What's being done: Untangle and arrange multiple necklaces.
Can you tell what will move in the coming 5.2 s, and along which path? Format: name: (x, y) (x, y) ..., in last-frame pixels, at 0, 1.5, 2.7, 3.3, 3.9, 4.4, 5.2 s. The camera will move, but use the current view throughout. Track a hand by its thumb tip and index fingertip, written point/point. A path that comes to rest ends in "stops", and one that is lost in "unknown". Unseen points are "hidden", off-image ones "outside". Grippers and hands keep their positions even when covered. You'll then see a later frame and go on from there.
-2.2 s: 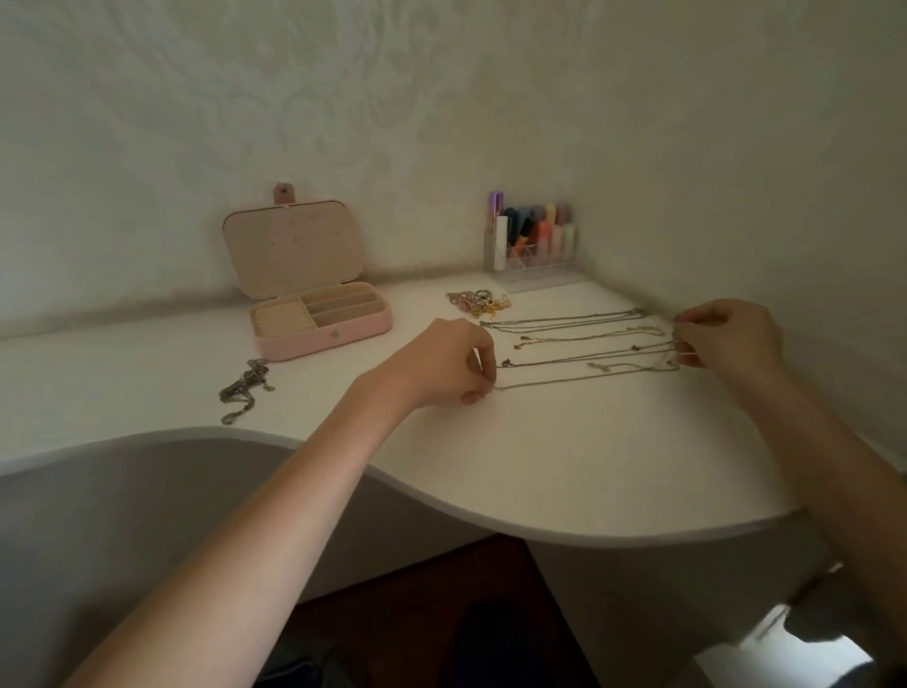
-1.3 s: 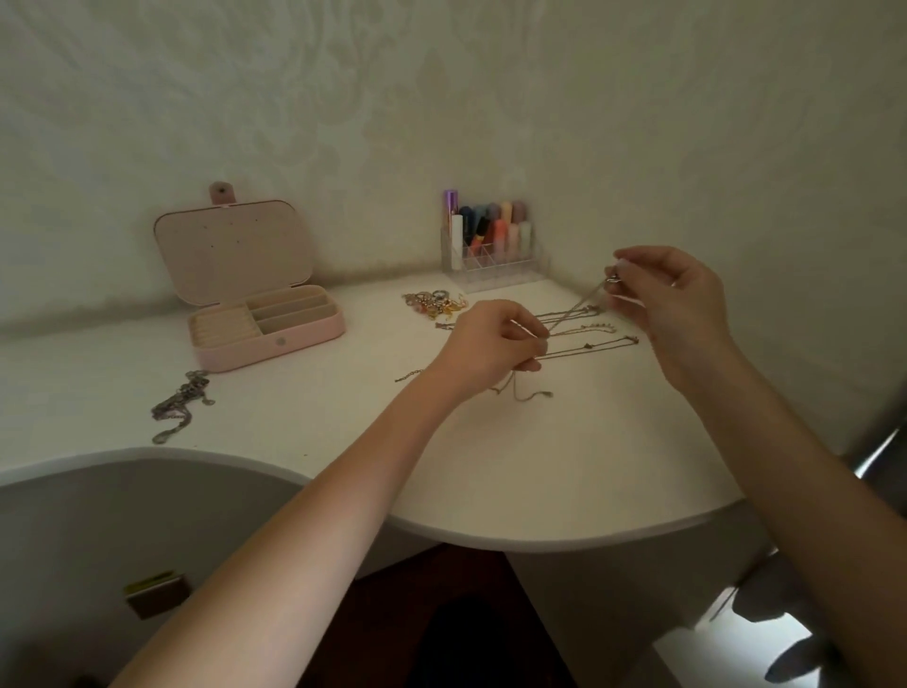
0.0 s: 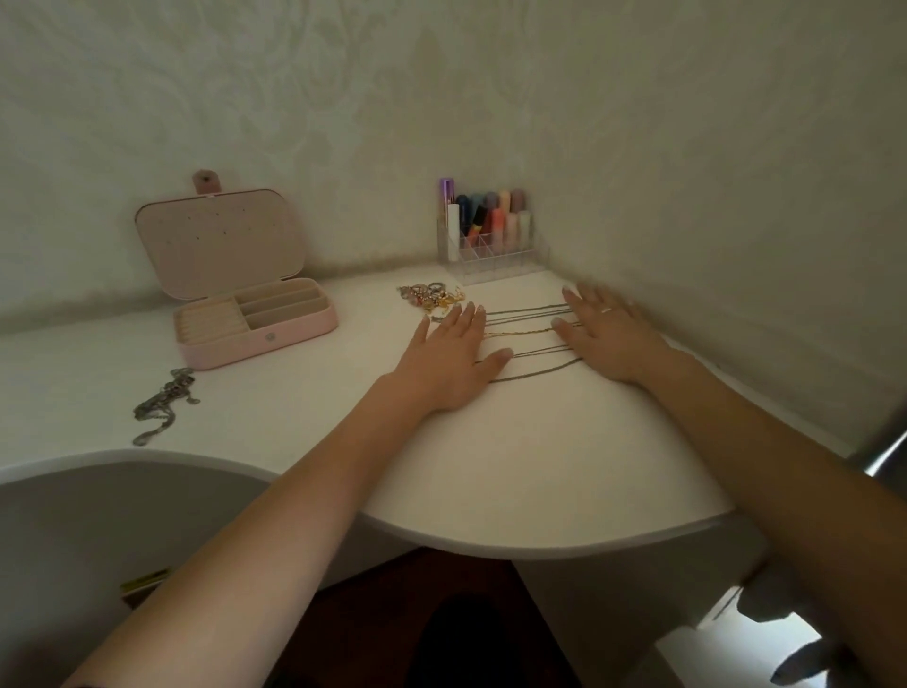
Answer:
thin silver pendant necklace: (170, 394) (191, 380) (264, 337) (300, 345) (275, 346) (278, 346) (294, 324)
chunky silver chain: (159, 409) (188, 392) (254, 359) (291, 369) (278, 373) (279, 375) (298, 369)
left hand: (504, 349)/(480, 306) (191, 351)/(197, 370) (236, 299)/(262, 314) (262, 296)/(273, 303) (275, 315)/(273, 319) (281, 324)/(290, 339) (301, 334)/(306, 329)
right hand: (556, 323)/(565, 289) (263, 336)/(230, 310) (288, 302)/(287, 316) (284, 291)/(297, 316) (277, 308)/(289, 311) (283, 317)/(287, 296) (301, 289)/(309, 268)

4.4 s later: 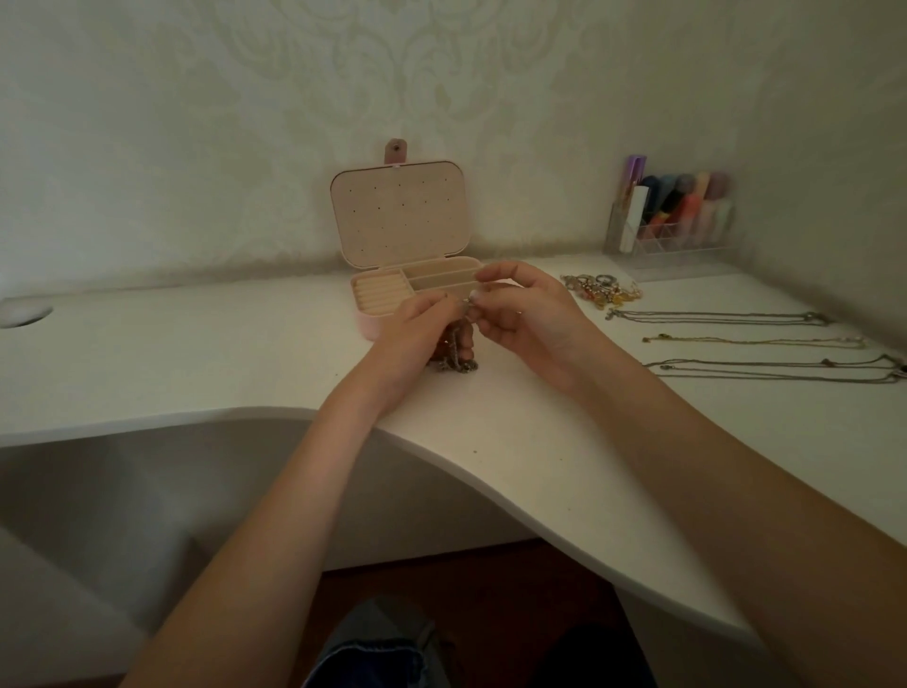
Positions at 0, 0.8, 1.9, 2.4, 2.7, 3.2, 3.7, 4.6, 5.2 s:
thin silver pendant necklace: (462, 329) (482, 307) (459, 294) (451, 304) (462, 309) (453, 302) (467, 316) (451, 327) (449, 309)
chunky silver chain: (458, 359) (478, 356) (440, 357) (436, 349) (440, 345) (453, 351) (465, 356) (439, 362) (432, 359)
left hand: (462, 305)/(473, 322) (483, 318)/(490, 314) (466, 297)/(456, 303) (432, 281)/(442, 296) (455, 296)/(452, 304) (426, 276)/(439, 289) (435, 278)/(446, 294) (451, 286)/(463, 286) (437, 275)/(450, 279)
right hand: (469, 298)/(477, 276) (491, 270)/(503, 248) (487, 267)/(480, 277) (494, 263)/(485, 278) (517, 252)/(505, 260) (483, 261)/(471, 275) (480, 264)/(471, 280) (474, 289)/(464, 284) (481, 277)/(474, 275)

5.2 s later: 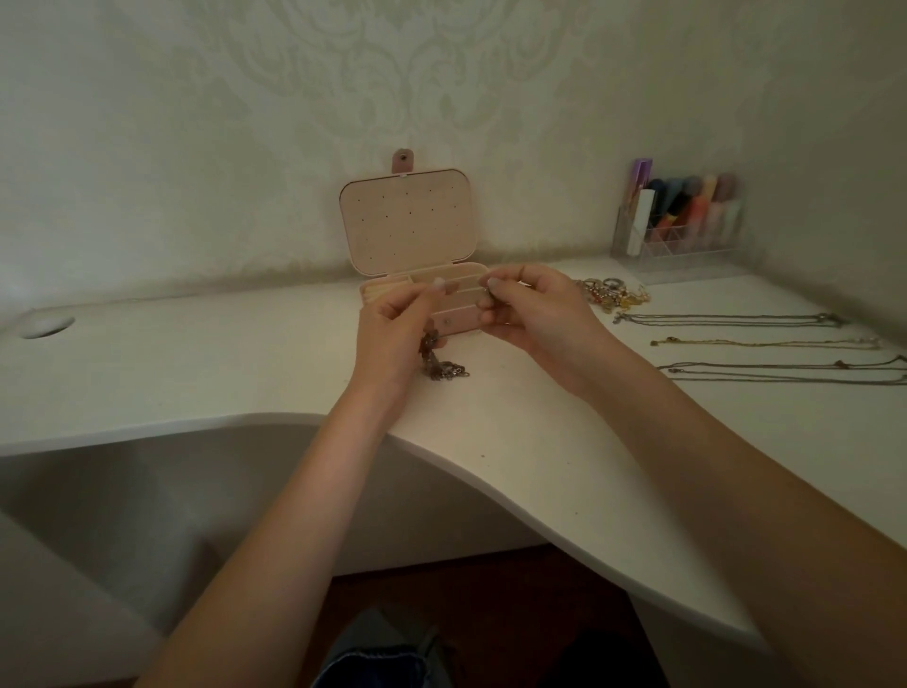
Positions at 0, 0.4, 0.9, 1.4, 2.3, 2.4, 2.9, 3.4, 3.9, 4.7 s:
thin silver pendant necklace: (456, 315) (486, 338) (471, 297) (494, 317) (478, 320) (478, 321) (481, 332) (474, 319) (466, 339) (461, 322)
chunky silver chain: (439, 365) (466, 381) (475, 361) (484, 363) (469, 362) (469, 363) (469, 366) (464, 366) (463, 369) (460, 362)
left hand: (443, 282)/(456, 286) (470, 294)/(479, 303) (503, 329)/(509, 325) (490, 324)/(499, 296) (468, 336)/(473, 297) (466, 341)/(475, 301) (482, 318)/(485, 322) (472, 302)/(486, 312) (471, 308)/(480, 311) (431, 281)/(450, 306)
right hand: (487, 283)/(480, 281) (498, 273)/(489, 260) (485, 256)/(474, 241) (518, 269)/(509, 257) (487, 300)/(485, 305) (489, 299)/(487, 295) (491, 295)/(511, 272) (484, 279)/(479, 275) (479, 309)/(473, 308) (499, 255)/(494, 270)

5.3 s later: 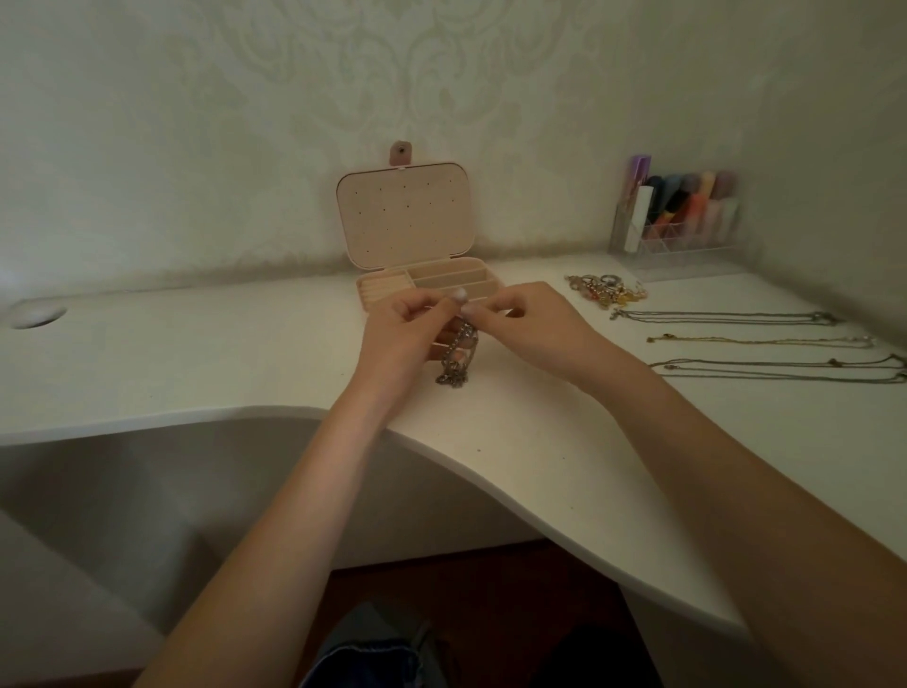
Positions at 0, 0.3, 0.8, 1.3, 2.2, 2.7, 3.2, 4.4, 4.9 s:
thin silver pendant necklace: (462, 333) (463, 332) (477, 325) (470, 324) (493, 325) (484, 325) (473, 321) (495, 338) (500, 337)
chunky silver chain: (453, 369) (449, 369) (436, 366) (453, 361) (470, 355) stops
left hand: (461, 292)/(465, 305) (452, 284)/(460, 305) (469, 306)/(478, 307) (434, 280)/(443, 288) (455, 299)/(449, 244) (480, 288)/(470, 301) (452, 296)/(462, 303) (399, 281)/(387, 301) (425, 288)/(416, 299)
right hand: (458, 304)/(459, 323) (466, 297)/(469, 315) (478, 282)/(469, 305) (502, 267)/(517, 290) (506, 264)/(514, 290) (473, 272)/(482, 301) (492, 266)/(483, 290) (531, 234)/(544, 270) (538, 215)/(535, 244)

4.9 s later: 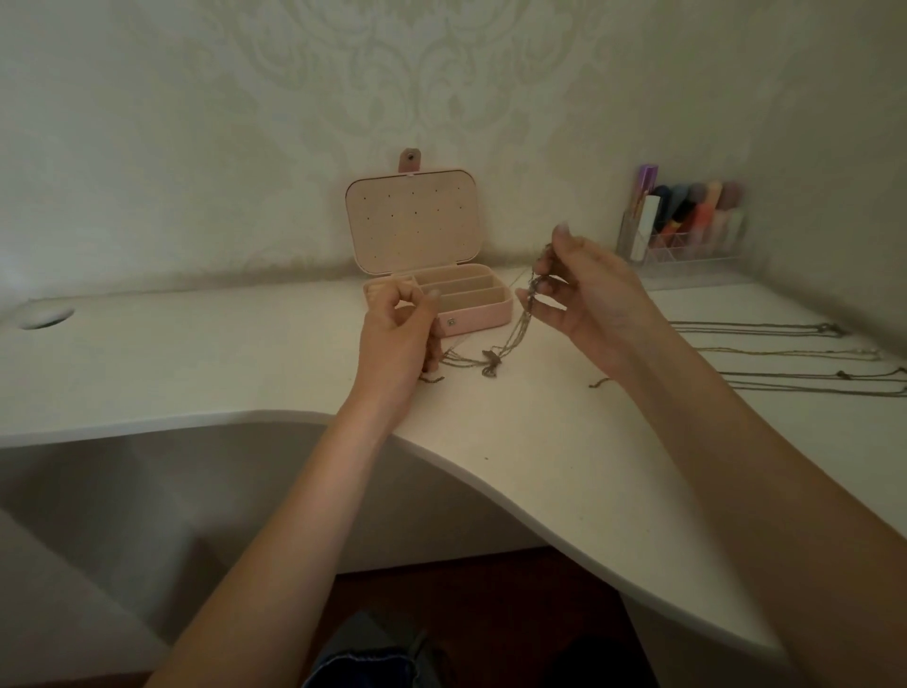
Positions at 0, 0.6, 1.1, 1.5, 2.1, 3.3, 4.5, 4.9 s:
thin silver pendant necklace: (507, 345) (508, 354) (503, 349) (494, 355) (464, 306) (445, 343) (445, 336) (471, 309)
chunky silver chain: (482, 362) (480, 364) (470, 362) (472, 362) (452, 346) (449, 379) (451, 373) (476, 366)
left hand: (433, 295)/(424, 306) (418, 308)/(435, 319) (390, 304)/(388, 331) (435, 315)/(418, 298) (411, 292)/(423, 304) (415, 301)/(425, 327) (415, 300)/(431, 313) (472, 299)/(486, 303)
right hand: (547, 224)/(544, 253) (530, 256)/(516, 255) (543, 247)/(528, 242) (526, 230)/(507, 217) (598, 201)/(570, 195) (449, 369)/(458, 351) (461, 329)/(464, 325) (500, 267)/(503, 273)

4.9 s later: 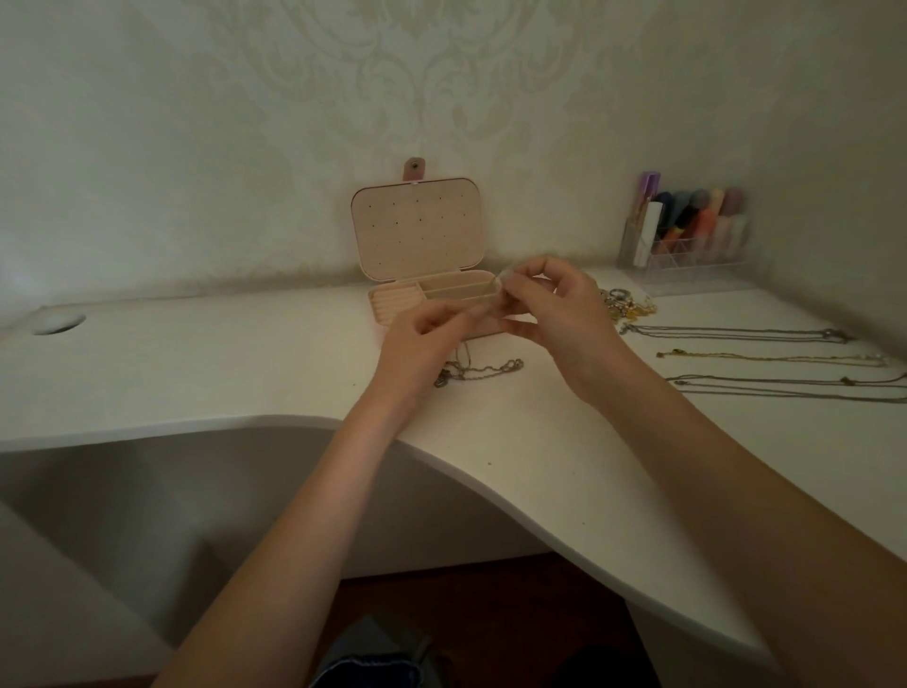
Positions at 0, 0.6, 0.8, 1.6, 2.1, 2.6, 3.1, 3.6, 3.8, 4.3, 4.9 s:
thin silver pendant necklace: (475, 315) (467, 333) (463, 335) (548, 374) (540, 353) (530, 361) (525, 347) (523, 366) (526, 364) (542, 378) (545, 371)
chunky silver chain: (475, 372) (475, 372) (475, 372) (475, 372) (480, 364) (456, 361) (402, 373) (347, 384) (341, 392) (354, 383) (354, 383)
left hand: (476, 305)/(489, 310) (402, 281)/(419, 293) (410, 300)/(426, 308) (462, 308)/(468, 322) (452, 349)/(467, 343) (398, 346)/(414, 329) (452, 352)/(471, 352) (392, 357)/(396, 331) (387, 363)/(386, 328) (480, 350)/(478, 309) (506, 382)/(502, 365)
right hand: (504, 274)/(506, 279) (491, 292)/(491, 304) (530, 244)/(521, 270) (612, 223)/(582, 208) (631, 199)/(607, 175) (678, 195)/(664, 168) (651, 204)/(630, 183) (671, 204)/(645, 189) (668, 210)/(637, 199) (660, 218)/(627, 208) (686, 220)/(655, 207)

